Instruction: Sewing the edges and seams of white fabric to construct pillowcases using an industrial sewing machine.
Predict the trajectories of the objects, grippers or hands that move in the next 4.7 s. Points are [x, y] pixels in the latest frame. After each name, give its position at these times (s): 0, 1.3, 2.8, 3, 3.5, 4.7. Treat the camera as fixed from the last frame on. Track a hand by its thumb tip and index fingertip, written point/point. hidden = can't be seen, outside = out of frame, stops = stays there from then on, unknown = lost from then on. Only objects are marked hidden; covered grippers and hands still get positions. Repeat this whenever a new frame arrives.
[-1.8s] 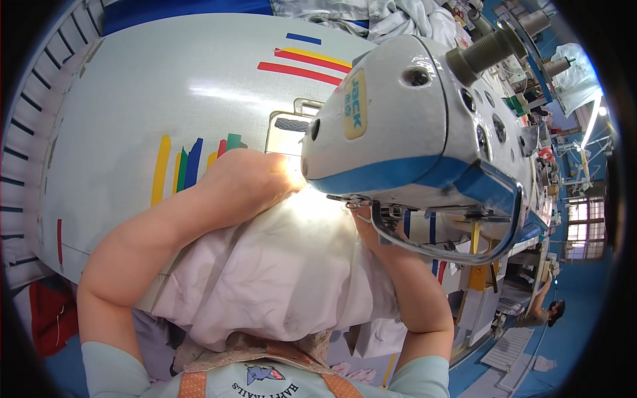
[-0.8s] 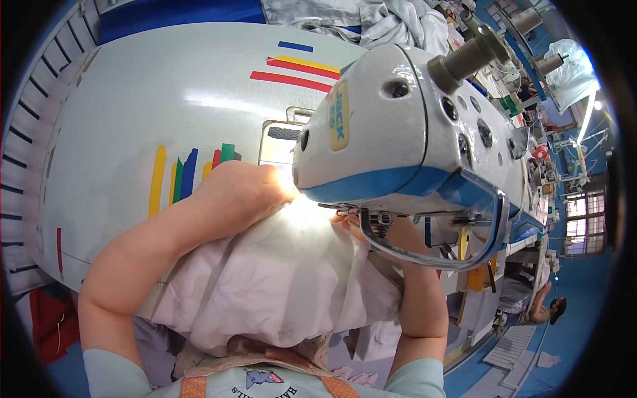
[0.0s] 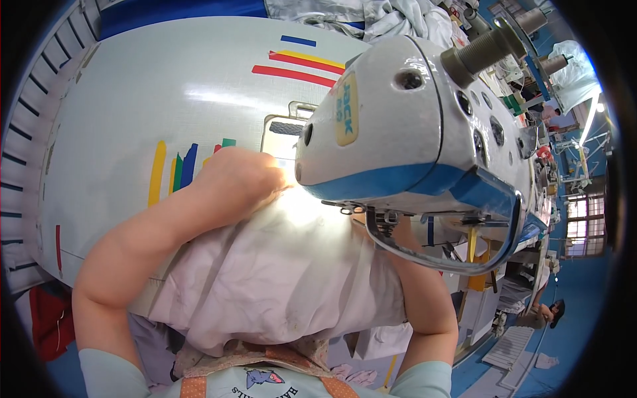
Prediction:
left hand: [280, 188]/[269, 187] [277, 175]/[269, 176] [279, 171]/[285, 168] [279, 165]/[299, 152] [280, 168]/[273, 161] [274, 260]/[274, 241]
right hand: [348, 192]/[351, 188] [346, 204]/[352, 196] [374, 171]/[379, 166] [374, 172]/[379, 166] [382, 173]/[386, 167] [362, 172]/[366, 161]

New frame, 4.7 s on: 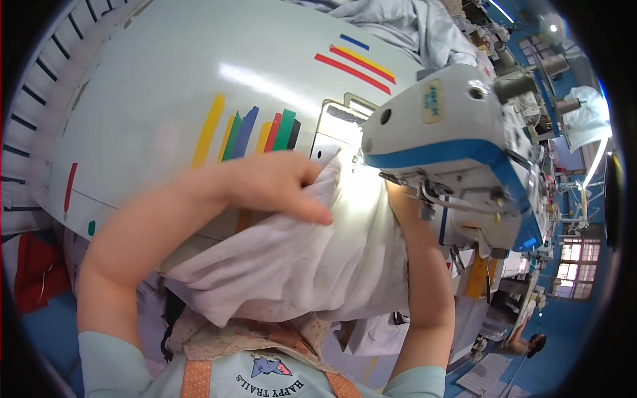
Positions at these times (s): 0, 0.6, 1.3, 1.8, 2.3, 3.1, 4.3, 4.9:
large white satin fabric piece: [309, 259] [259, 270] [230, 315] [192, 322] [155, 337] [195, 300] [291, 268] [196, 145]
left hand: [323, 224]/[319, 210] [153, 355]/[144, 342] [180, 356]/[182, 357] [168, 361]/[173, 363] [121, 344]/[120, 341] [125, 339]/[114, 320] [216, 316]/[218, 285] unknown
right hand: [389, 171]/[394, 162] [275, 298]/[264, 288] [225, 323]/[220, 318] [202, 343]/[204, 336] [158, 335]/[156, 334] [129, 332]/[121, 322] [136, 298]/[127, 271] [373, 212]/[371, 202]

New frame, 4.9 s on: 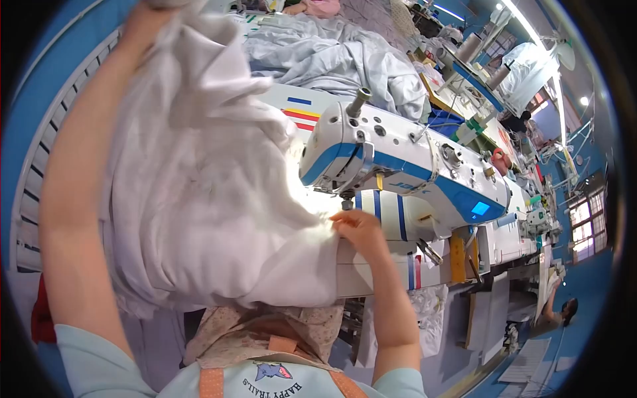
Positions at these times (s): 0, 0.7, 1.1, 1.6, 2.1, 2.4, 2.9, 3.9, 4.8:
large white satin fabric piece: [204, 189] [230, 205] [225, 227] [216, 242] [212, 241] [207, 243] [212, 217] [224, 193] [238, 194]
left hand: [180, 13]/[177, 8] [218, 122]/[216, 118] [150, 192]/[157, 173] [281, 347]/[288, 340] [280, 356]/[288, 352] [274, 343]/[281, 336] [183, 243]/[178, 233] [288, 231]/[293, 224] [292, 197]/[297, 190]
right hand: [338, 228]/[335, 220] [300, 312]/[292, 295] [298, 334]/[299, 311] [300, 343]/[308, 320] [302, 350]/[294, 340] [307, 351]/[303, 347] [313, 341]/[309, 344] [307, 336]/[299, 328] [317, 309]/[313, 302]

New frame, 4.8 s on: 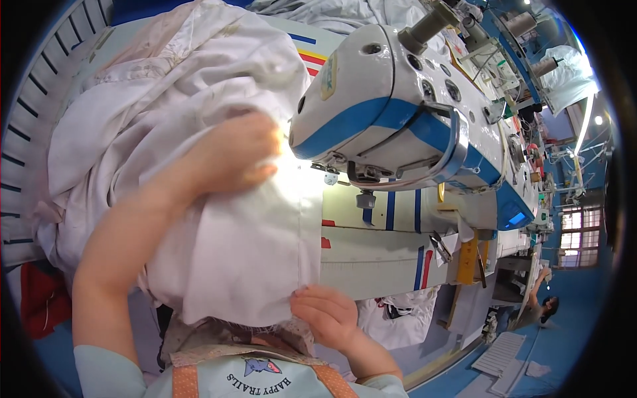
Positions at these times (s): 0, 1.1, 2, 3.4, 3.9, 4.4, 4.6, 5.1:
large white satin fabric piece: [194, 164] [194, 169] [164, 159] [181, 129] [174, 127] [169, 130] stops
left hand: [270, 166]/[278, 157] [281, 83]/[294, 59] [243, 246]/[256, 215] [266, 194]/[281, 187] [268, 171]/[279, 170] [266, 171]/[263, 172] [266, 170]/[263, 171] [268, 170]/[269, 166]
right hand: [301, 314]/[297, 307] [309, 252]/[301, 249] [303, 243]/[300, 239] [319, 215]/[308, 200] [327, 195]/[320, 183] [329, 193]/[323, 182] [326, 190]/[320, 180] [326, 195]/[325, 184]

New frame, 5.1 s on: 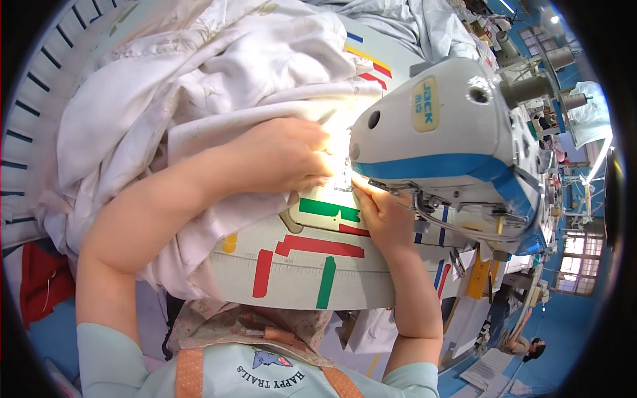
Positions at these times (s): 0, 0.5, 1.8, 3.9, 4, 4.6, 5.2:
large white satin fabric piece: [199, 114] [176, 186] [215, 188] [195, 162] [197, 162] [202, 160] [195, 160]
left hand: [310, 168]/[311, 164] [203, 262]/[206, 218] [201, 170]/[222, 122] [304, 167]/[287, 164] [304, 167]/[288, 164] [298, 169]/[283, 161] [310, 199]/[331, 180]
right hand: [361, 197]/[361, 187] [310, 333]/[304, 327] [280, 307]/[274, 300] [347, 209]/[358, 181] [347, 210]/[359, 181] [344, 216]/[371, 200] [349, 214]/[366, 188]

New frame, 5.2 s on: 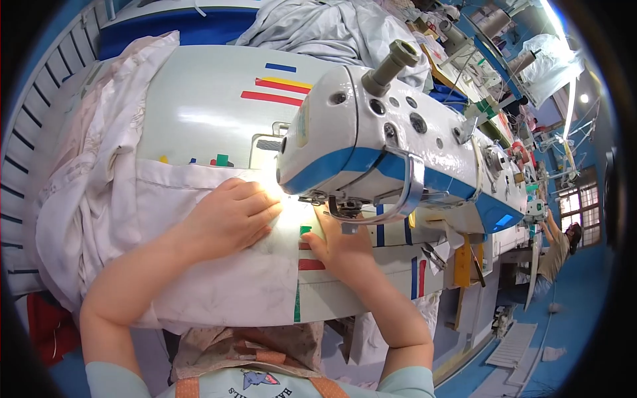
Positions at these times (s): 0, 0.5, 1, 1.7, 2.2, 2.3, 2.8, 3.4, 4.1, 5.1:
large white satin fabric piece: [164, 209] [164, 207] [164, 211] [170, 264] [172, 287] [172, 287] [174, 266] [177, 267] outside [173, 253]
left hand: [266, 228]/[280, 208] [267, 220]/[280, 203] [269, 229]/[278, 204] [164, 270]/[161, 249] [139, 257]/[139, 258] [136, 253]/[135, 254] [182, 294]/[192, 291] [172, 304]/[186, 302] [237, 360]/[243, 356] [154, 264]/[140, 250]
right hand: [309, 235]/[321, 209] [308, 210]/[317, 190] [333, 214]/[338, 207] [266, 356]/[260, 351] [287, 376]/[277, 362] [285, 375]/[273, 365] [285, 372]/[278, 375] [274, 374]/[270, 375] unknown

